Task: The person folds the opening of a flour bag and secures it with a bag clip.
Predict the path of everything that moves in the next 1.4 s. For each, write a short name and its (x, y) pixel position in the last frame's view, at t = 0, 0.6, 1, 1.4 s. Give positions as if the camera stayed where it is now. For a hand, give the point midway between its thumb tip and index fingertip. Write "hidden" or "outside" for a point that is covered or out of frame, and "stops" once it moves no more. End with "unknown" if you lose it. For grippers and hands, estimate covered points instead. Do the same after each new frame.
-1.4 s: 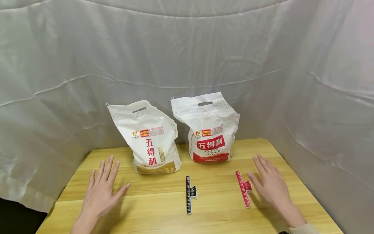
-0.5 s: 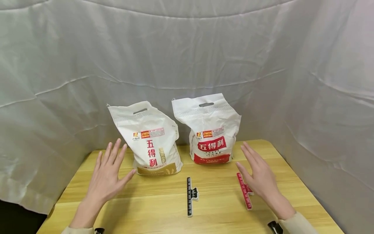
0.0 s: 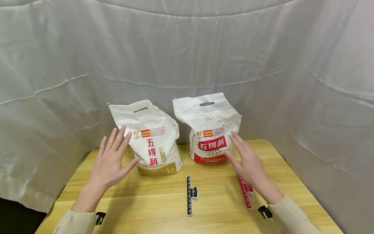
left hand: (136, 146) (143, 132) (148, 124) (151, 116)
right hand: (228, 144) (212, 135) (199, 130) (189, 125)

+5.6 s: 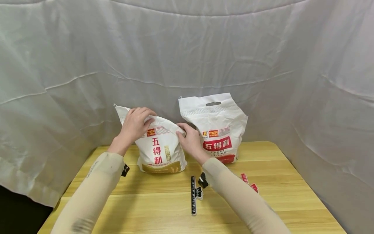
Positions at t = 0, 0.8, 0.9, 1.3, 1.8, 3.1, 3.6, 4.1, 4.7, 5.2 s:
right hand: (178, 128) (178, 130) (178, 130) (178, 130) (181, 130) (195, 152) (200, 167) (200, 182) (198, 194) (199, 195)

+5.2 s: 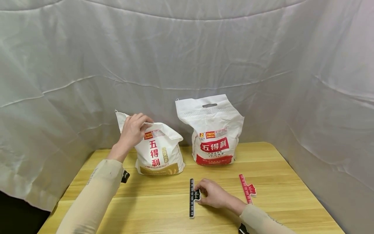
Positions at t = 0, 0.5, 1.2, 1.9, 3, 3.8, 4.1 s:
black bag clip: (193, 197) (194, 196) (194, 196) (193, 187) (190, 161) (182, 137) (179, 131)
right hand: (197, 196) (198, 195) (196, 192) (197, 181) (197, 159) (189, 134) (185, 128)

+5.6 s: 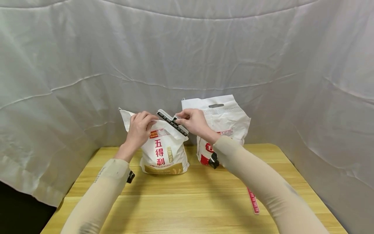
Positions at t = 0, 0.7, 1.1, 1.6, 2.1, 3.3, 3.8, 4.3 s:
left hand: (158, 120) (156, 119) (155, 118) (154, 118) (154, 118) (156, 119) (157, 120) (165, 122)
right hand: (177, 119) (175, 121) (174, 123) (174, 126) (174, 126) (176, 127) (183, 127) (197, 127)

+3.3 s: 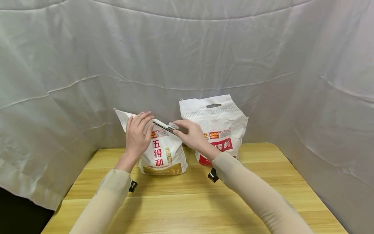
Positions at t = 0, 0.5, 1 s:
left hand: (154, 120) (155, 120) (163, 122)
right hand: (174, 127) (181, 127) (195, 127)

